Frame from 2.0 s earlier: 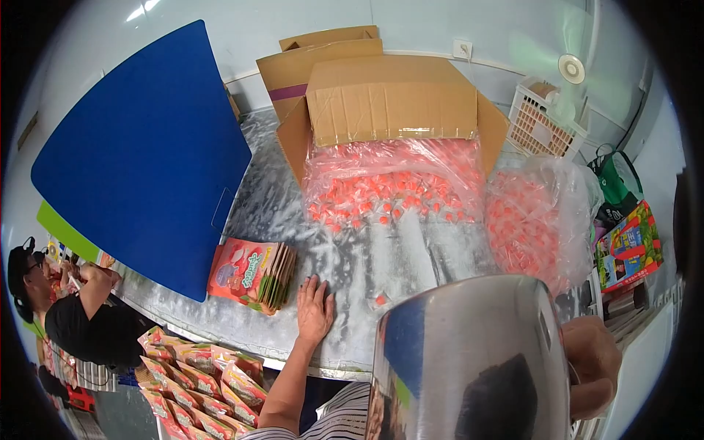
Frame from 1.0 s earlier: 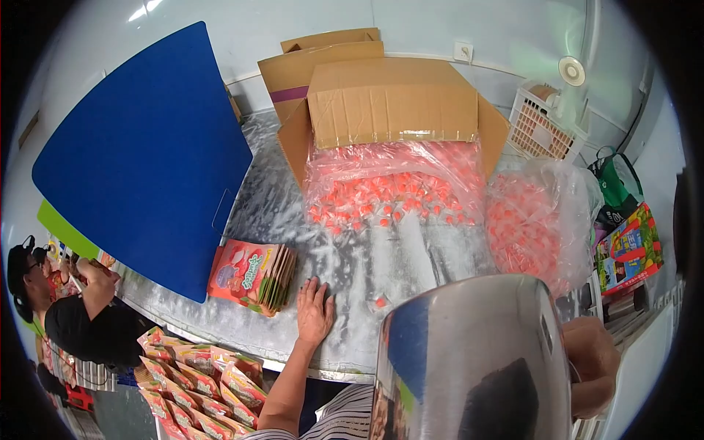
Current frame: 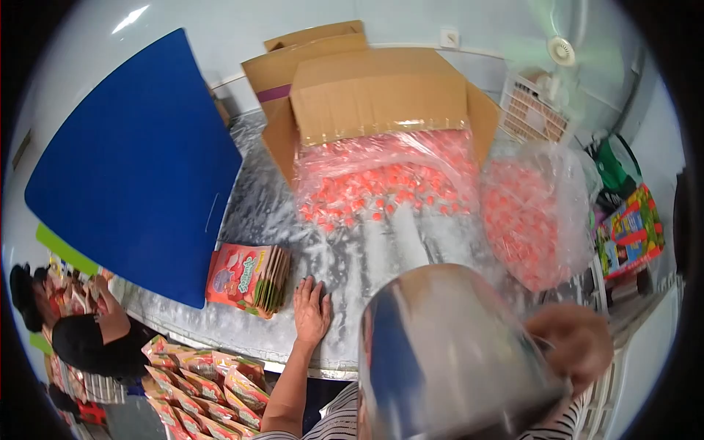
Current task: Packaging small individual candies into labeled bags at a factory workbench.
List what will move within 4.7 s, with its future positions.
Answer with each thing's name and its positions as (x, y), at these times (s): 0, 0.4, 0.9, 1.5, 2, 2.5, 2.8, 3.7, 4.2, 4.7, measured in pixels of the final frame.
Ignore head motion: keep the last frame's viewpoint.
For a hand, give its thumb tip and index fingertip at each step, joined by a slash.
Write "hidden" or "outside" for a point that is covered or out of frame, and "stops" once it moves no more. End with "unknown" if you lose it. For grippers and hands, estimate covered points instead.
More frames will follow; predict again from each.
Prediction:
stainless steel mug: (456, 357) (577, 188) (596, 293) (587, 281) stops
red fudge pouch: (236, 275) (236, 275) (236, 275) (229, 273) (231, 274) (230, 275) (238, 275) (230, 292) (310, 322) (337, 332)
single wrapped red candy: (377, 296) (377, 296) (377, 296) (377, 296) (377, 296) (375, 295) (381, 294) (391, 294) (369, 320) hidden
left hand: (326, 297)/(319, 284) (316, 294)/(309, 281) (314, 295)/(309, 282) (281, 288)/(266, 271) (262, 281)/(255, 279) (257, 292)/(257, 289) (274, 295)/(269, 289) (266, 313)/(261, 305) (353, 341)/(347, 349) (368, 353)/(364, 341)
right hand: (509, 382)/(516, 341) (590, 231)/(570, 241) (594, 295)/(582, 297) (583, 293)/(579, 290) (494, 293)/(490, 291) (378, 302)/(376, 284) (384, 294)/(383, 283) (388, 287)/(393, 281) (364, 318)/(368, 300) (373, 331)/(379, 331)

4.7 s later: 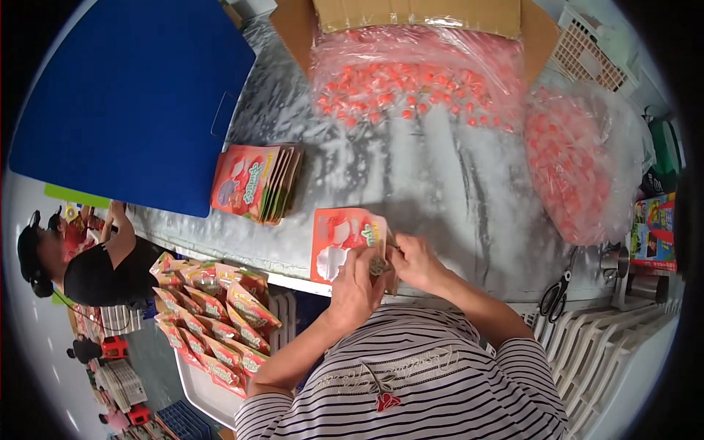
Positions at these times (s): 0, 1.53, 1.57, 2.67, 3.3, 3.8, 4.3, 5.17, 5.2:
red fudge pouch: (350, 244) (339, 277) (341, 276) (352, 287) (355, 287) (359, 282) (364, 279) (362, 272) (361, 273)
handful of wrapped red candies: hidden hidden hidden (425, 209) (463, 219) (445, 234) (434, 228) (404, 247) (402, 249)
left hand: (382, 272)/(379, 258) (374, 275)/(365, 267) (373, 276)/(365, 267) (354, 292)/(348, 279) (361, 290)/(353, 278) (362, 283)/(354, 271) (372, 279)/(363, 269) (387, 277)/(384, 264) (390, 278)/(390, 264)
right hand: (391, 246)/(397, 248) (416, 106)/(430, 87) (415, 112)/(428, 91) (431, 206)/(428, 186) (419, 233)/(420, 212) (436, 242)/(442, 204) (423, 232)/(421, 219) (399, 257)/(395, 245) (401, 255)/(398, 243)

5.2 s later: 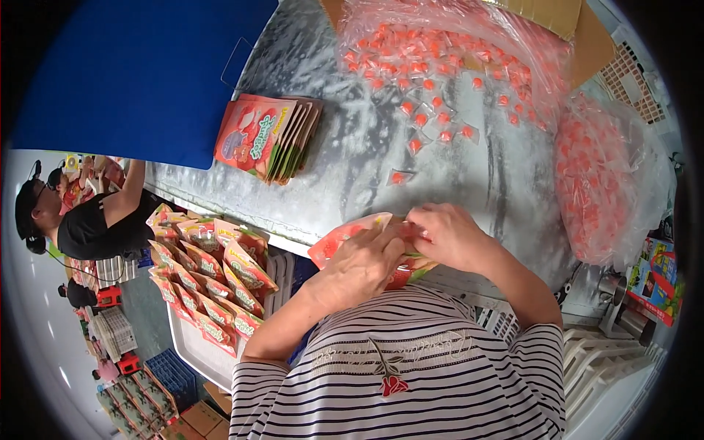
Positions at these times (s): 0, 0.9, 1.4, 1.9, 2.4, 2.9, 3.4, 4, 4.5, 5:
red fudge pouch: (368, 251) (382, 249) (384, 248) (380, 246) (383, 249) (384, 247) (381, 248) (383, 249) (380, 244) (367, 242)
handful of wrapped red candies: (436, 130) (436, 130) (435, 127) (433, 141) (432, 164) (432, 165) (426, 159) (427, 183) (455, 185) (402, 225)
left hand: (397, 261)/(399, 247) (410, 269)/(411, 261) (390, 256)/(383, 251) (384, 255)/(376, 251) (390, 258)/(384, 252) (390, 259)/(385, 250) (388, 261)/(381, 256) (392, 263)/(386, 255) (395, 249)/(391, 240) (396, 251)/(386, 243)
right hand: (411, 237)/(410, 223) (421, 253)/(413, 253) (438, 145)/(449, 123) (411, 152)/(424, 125) (399, 181)/(413, 147) (468, 155)/(464, 138) (385, 174)/(382, 151) (404, 200)/(406, 171) (449, 162)/(444, 162) (413, 207)/(403, 201)

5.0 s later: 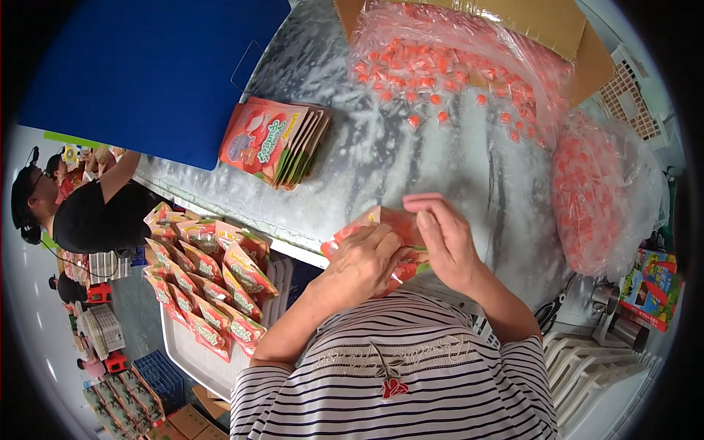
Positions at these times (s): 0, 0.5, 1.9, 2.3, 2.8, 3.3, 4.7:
red fudge pouch: (376, 247) (369, 243) (369, 248) (371, 251) (372, 252) (372, 251) (388, 217)
handful of wrapped red candies: hidden hidden (436, 175) (436, 175) (436, 175) (428, 180) (404, 210)
left hand: (404, 258)/(395, 249) (395, 261)/(391, 256) (373, 255)/(370, 247) (376, 258)/(375, 249) (376, 259)/(373, 252) (374, 257)/(376, 246) (406, 242)/(403, 235)
right hand: (424, 215)/(414, 209) (405, 249)/(395, 230) (453, 119)/(449, 107) (470, 153)/(463, 139) (454, 134)/(452, 122) (410, 193)/(409, 168) (438, 243)/(432, 212)

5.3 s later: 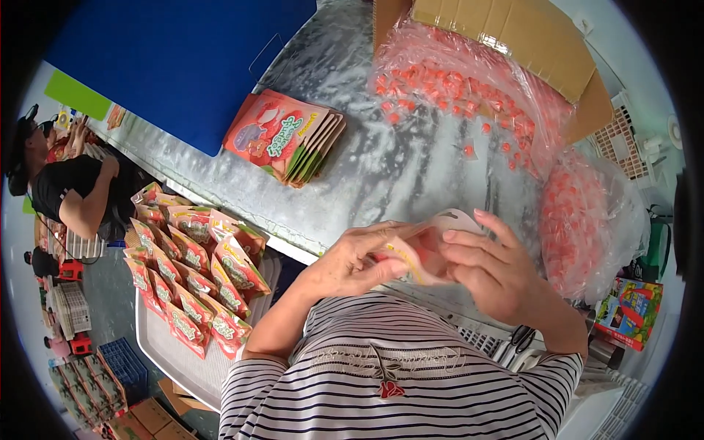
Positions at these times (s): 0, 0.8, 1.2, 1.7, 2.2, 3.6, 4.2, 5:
red fudge pouch: (424, 251) (396, 276) (375, 247) (379, 241) (375, 256) (286, 261) (203, 368) (205, 368)
left hand: (405, 276)/(416, 230) (413, 254)/(423, 243) (358, 216)/(375, 230) (352, 207)/(366, 224) (385, 236)/(390, 225) (332, 253)/(286, 212) (262, 340)/(217, 333) (203, 327)/(187, 338)
right hand: (456, 276)/(463, 271) (446, 267)/(439, 254) (437, 215)/(435, 193) (430, 214)/(424, 217) (411, 234)/(403, 226) (360, 265)/(347, 243) (363, 225)/(361, 227) (366, 227)/(364, 229)

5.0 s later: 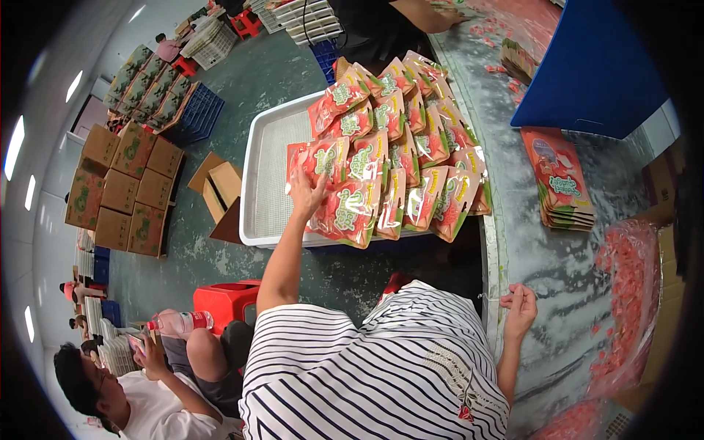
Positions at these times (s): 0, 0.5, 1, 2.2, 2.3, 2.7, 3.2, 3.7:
filled red fudge pouch: (319, 163) (334, 161) (342, 159) (347, 163) (346, 162) (345, 166) hidden hidden
left hand: (329, 180)/(302, 167) (339, 176)/(323, 166) (338, 169)/(325, 160) (324, 169)/(317, 163) (322, 167)/(315, 162) (329, 134)/(319, 127) (386, 137)/(382, 118) (549, 205)/(550, 182)
right hand: (518, 289)/(513, 287) (478, 274)/(473, 275) (383, 239)/(392, 245) (394, 226)/(401, 239) (405, 234)/(409, 245) (491, 289)/(482, 293) (472, 283)/(465, 285) (489, 321)/(481, 316)

